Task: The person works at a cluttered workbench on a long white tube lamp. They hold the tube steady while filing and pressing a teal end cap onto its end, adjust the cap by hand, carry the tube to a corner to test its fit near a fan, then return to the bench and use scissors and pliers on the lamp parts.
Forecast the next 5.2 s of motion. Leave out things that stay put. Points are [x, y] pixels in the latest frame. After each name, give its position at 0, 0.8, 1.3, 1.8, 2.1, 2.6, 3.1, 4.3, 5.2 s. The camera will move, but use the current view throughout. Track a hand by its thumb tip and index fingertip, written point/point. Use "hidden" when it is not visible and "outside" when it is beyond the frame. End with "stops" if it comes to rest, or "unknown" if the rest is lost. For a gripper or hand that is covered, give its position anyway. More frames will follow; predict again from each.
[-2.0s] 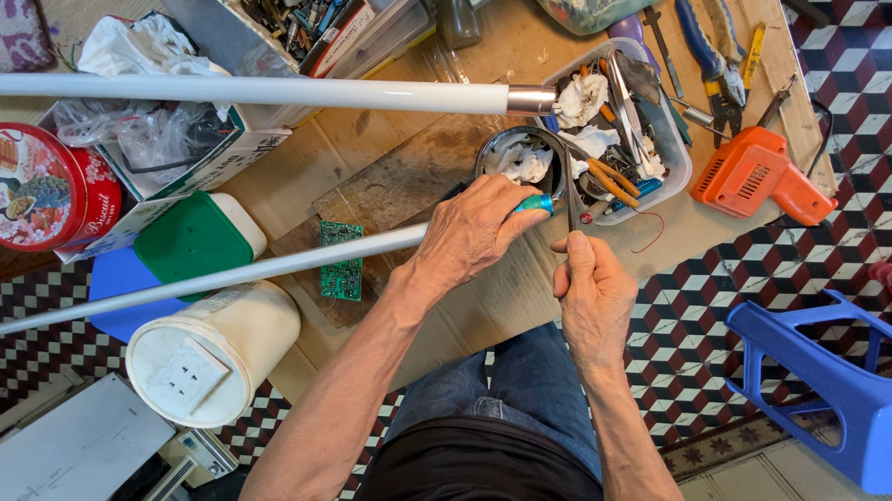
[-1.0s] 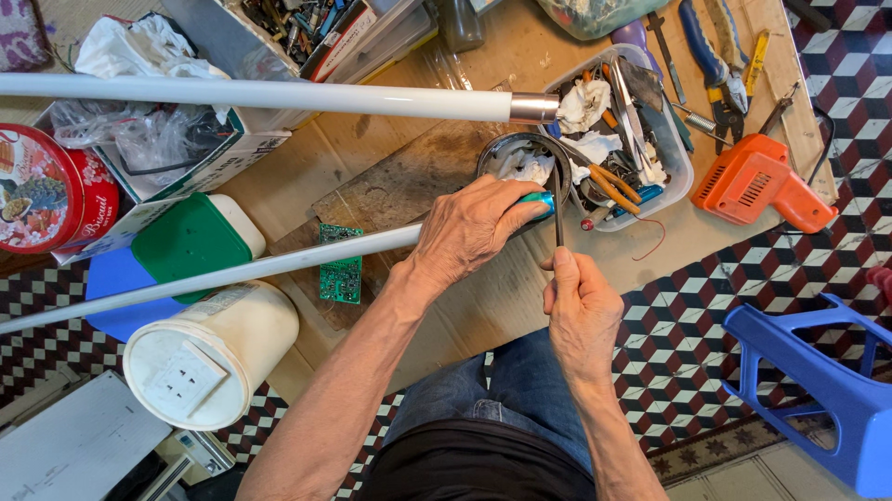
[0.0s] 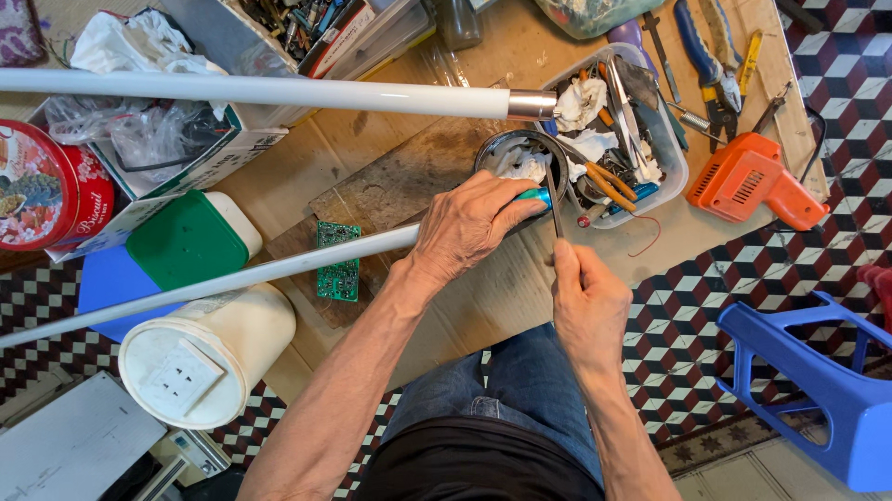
flat metal file: [555, 206] [554, 209] [619, 148] hidden hidden hidden hidden hidden hidden
right hand: [559, 239]/[547, 254] [560, 236]/[550, 253] [622, 188]/[625, 195] [564, 193]/[557, 192] [560, 194]/[553, 196] [561, 190]/[551, 200] [570, 190]/[559, 199] [575, 197]/[561, 204] [576, 196]/[564, 202]

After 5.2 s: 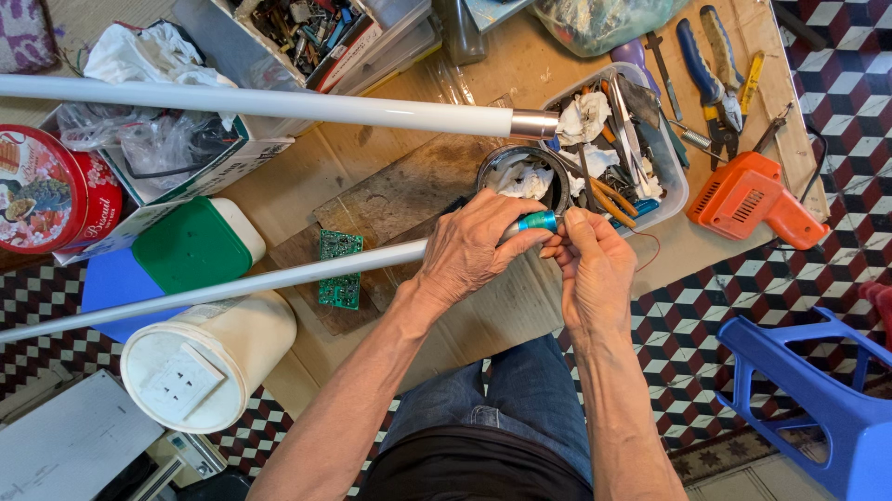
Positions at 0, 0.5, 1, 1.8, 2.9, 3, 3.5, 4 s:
left hand: [544, 241]/[539, 212] [546, 238]/[546, 205] [541, 223]/[543, 204] [552, 231]/[544, 208] [558, 212]/[548, 203] [555, 211]/[546, 203] [560, 224]/[544, 195] [564, 229]/[546, 199]

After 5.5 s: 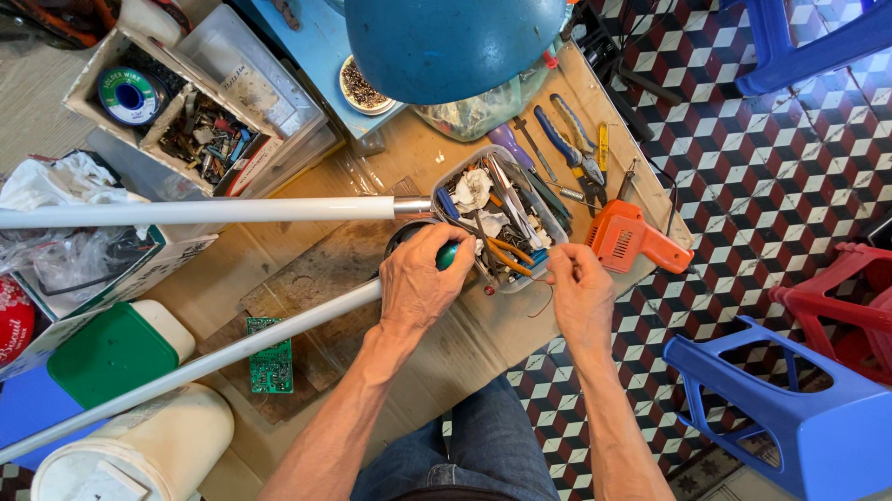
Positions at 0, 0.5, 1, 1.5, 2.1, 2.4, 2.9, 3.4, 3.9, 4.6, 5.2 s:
orange-handled pliers: hidden hidden hidden hidden [503, 193] [503, 193] [505, 204] [578, 238] [529, 273] [540, 288] [542, 339]
right hand: [556, 251]/[553, 253] [497, 263]/[506, 247] [557, 245]/[558, 239] [550, 231]/[546, 226] [524, 233]/[529, 221] [540, 233]/[540, 227] [517, 232]/[523, 231] [660, 214]/[647, 223] [521, 288]/[512, 291] [527, 302]/[519, 305] [538, 355]/[548, 364]

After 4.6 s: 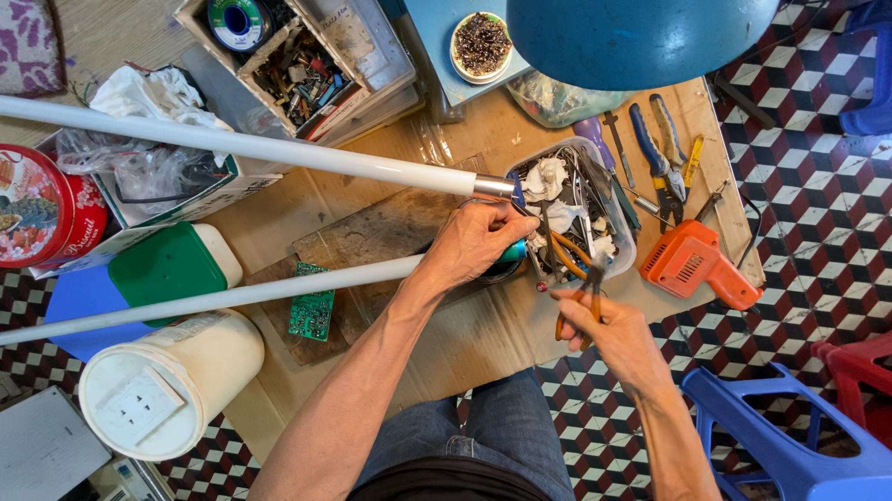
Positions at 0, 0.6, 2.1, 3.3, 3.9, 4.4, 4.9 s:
orange-handled pliers: [587, 295] [568, 344] [575, 258] [569, 254] [569, 254] [566, 254] [587, 231]
right hand: [569, 306]/[558, 307] [560, 358]/[568, 369] [565, 273]/[570, 271] [564, 268]/[568, 260] [560, 266]/[572, 266] [558, 262]/[576, 262] [575, 250]/[602, 221]

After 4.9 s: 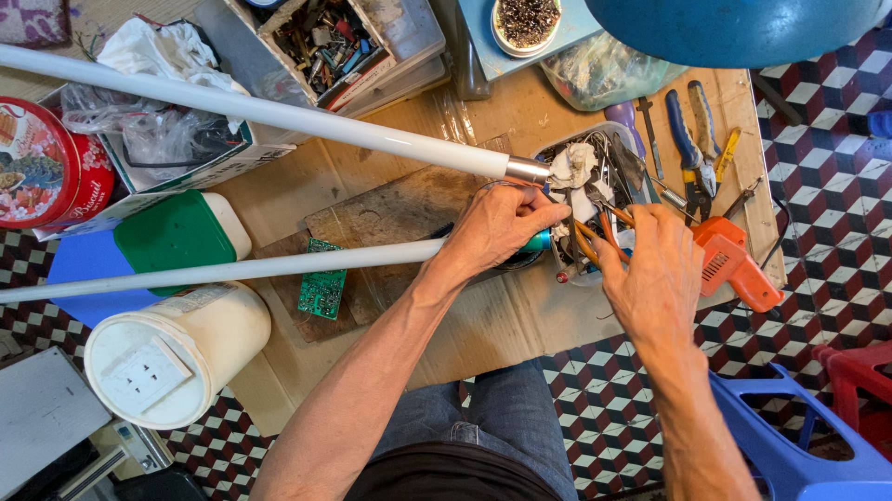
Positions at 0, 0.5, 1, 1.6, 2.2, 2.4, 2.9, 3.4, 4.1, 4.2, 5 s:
white tube lamp with teal end caps: [298, 263] [253, 273] [263, 261] [213, 290] [201, 399] [236, 406] outside outside outside outside outside
left hand: [562, 213]/[544, 224] [613, 191]/[595, 194] [607, 216]/[571, 210] [290, 275]/[312, 267] [248, 340]/[247, 316] [257, 347]/[266, 317] [261, 413]/[273, 392] outside outside outside outside
right hand: [595, 241]/[626, 213] [430, 298]/[405, 256] [452, 239]/[437, 207] [482, 240]/[481, 220] [500, 261]/[484, 233] [467, 230]/[456, 209] [282, 295]/[262, 282] outside outside outside outside

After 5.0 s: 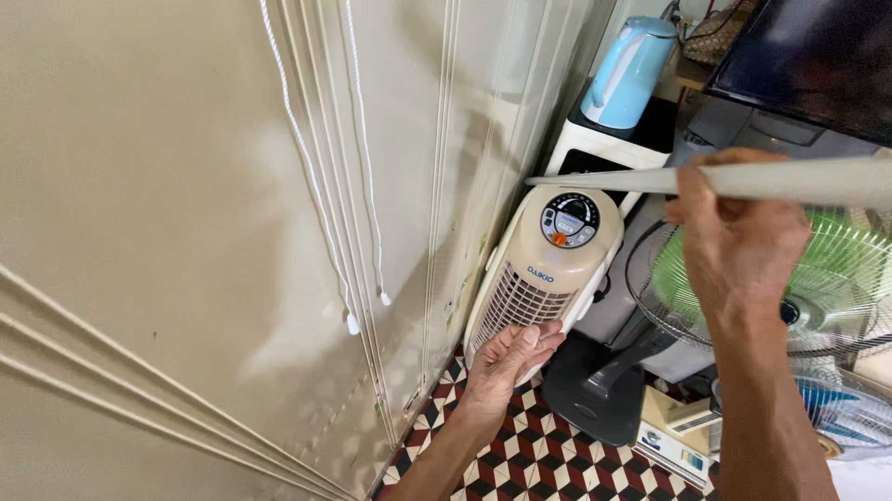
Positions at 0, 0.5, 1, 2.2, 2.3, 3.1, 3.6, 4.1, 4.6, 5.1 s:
white tube lamp with teal end caps: [655, 181] [540, 118] [517, 122] [454, 193] [454, 193] hidden hidden hidden hidden hidden
left hand: [529, 328]/[549, 337] [483, 264]/[497, 277] [492, 221]/[502, 233] [475, 290]/[487, 301] [500, 309]/[510, 324] outside unknown
right hand: [700, 180]/[715, 172] [524, 145]/[534, 123] [497, 160]/[501, 151] [501, 299]/[511, 285] [532, 332]/[534, 324] outside unknown

